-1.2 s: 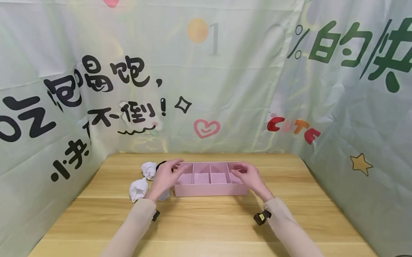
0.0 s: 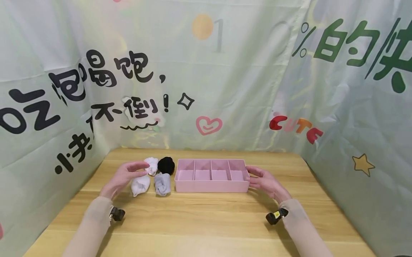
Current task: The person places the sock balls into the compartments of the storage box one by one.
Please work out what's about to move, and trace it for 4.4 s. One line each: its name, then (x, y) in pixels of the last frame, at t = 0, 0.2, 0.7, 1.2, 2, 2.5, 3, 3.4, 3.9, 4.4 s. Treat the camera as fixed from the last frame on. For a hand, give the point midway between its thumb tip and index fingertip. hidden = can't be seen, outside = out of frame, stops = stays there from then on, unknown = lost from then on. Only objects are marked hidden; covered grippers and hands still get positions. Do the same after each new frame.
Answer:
white sock ball: (140, 185) (140, 185) (140, 185) (140, 184) (142, 179) (148, 170) (158, 167) (164, 165) (168, 165) (173, 164)
left hand: (149, 170) (145, 170) (142, 178) (146, 180) (147, 174) (150, 164) (162, 160) (167, 158) (172, 158) (176, 158)

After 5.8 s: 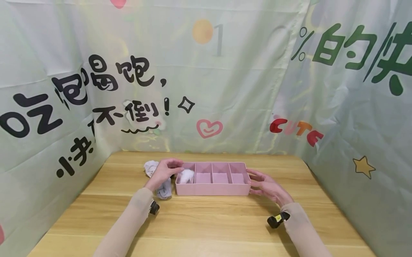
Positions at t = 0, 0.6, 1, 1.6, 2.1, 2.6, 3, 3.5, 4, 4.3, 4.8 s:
gray sock ball: (164, 189) (164, 189) (164, 189) (164, 189) (164, 189) (164, 188) (164, 187) (166, 188) (166, 186) (164, 183) (165, 177)
left hand: (187, 166) (181, 166) (174, 168) (168, 174) (168, 180) (170, 182) (171, 182) (171, 182) (168, 180) (165, 177) (167, 170)

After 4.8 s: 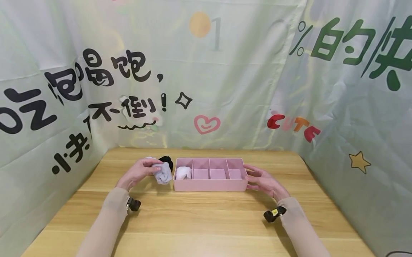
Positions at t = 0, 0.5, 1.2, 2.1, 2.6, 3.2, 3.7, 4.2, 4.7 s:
gray sock ball: (163, 173) (170, 167) (183, 162) (196, 166) (201, 169) stops
left hand: (165, 167) (171, 160) (182, 155) (198, 159) (202, 160) (198, 159) (189, 158) (177, 161) (163, 161)

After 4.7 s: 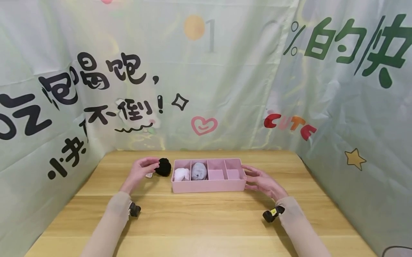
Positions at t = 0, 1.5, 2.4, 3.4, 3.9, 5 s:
white sock ball: (149, 171) (149, 171) (148, 169) (145, 161) (151, 159) (171, 160)
left hand: (161, 163) (151, 161) (153, 164) (148, 157) (153, 155) (174, 155)

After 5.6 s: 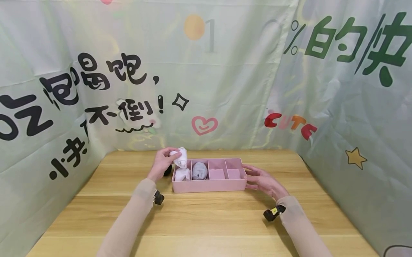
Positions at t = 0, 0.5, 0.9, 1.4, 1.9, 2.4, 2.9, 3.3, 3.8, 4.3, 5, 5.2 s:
white sock ball: (180, 158) (188, 160) (194, 162) (201, 162) (209, 164) (213, 166) (215, 169) (215, 173) stops
left hand: (183, 153) (191, 157) (195, 159) (202, 159) (212, 161) (216, 163) (217, 165) (217, 165) (209, 162) (195, 161) (172, 161) (168, 160)

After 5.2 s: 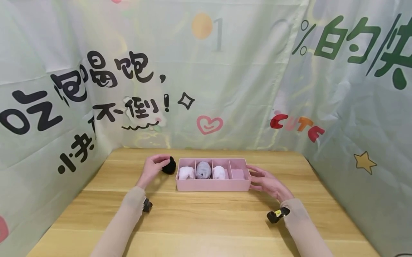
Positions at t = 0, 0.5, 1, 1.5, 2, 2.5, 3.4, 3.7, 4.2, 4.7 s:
black sock ball: (169, 166) (169, 166) (169, 166) (168, 166) (168, 166) (168, 166) (170, 153) (175, 153) (190, 156) (199, 157)
left hand: (172, 159) (167, 157) (170, 157) (175, 159) (175, 161) (174, 162) (172, 148) (179, 147) (192, 152) (202, 152)

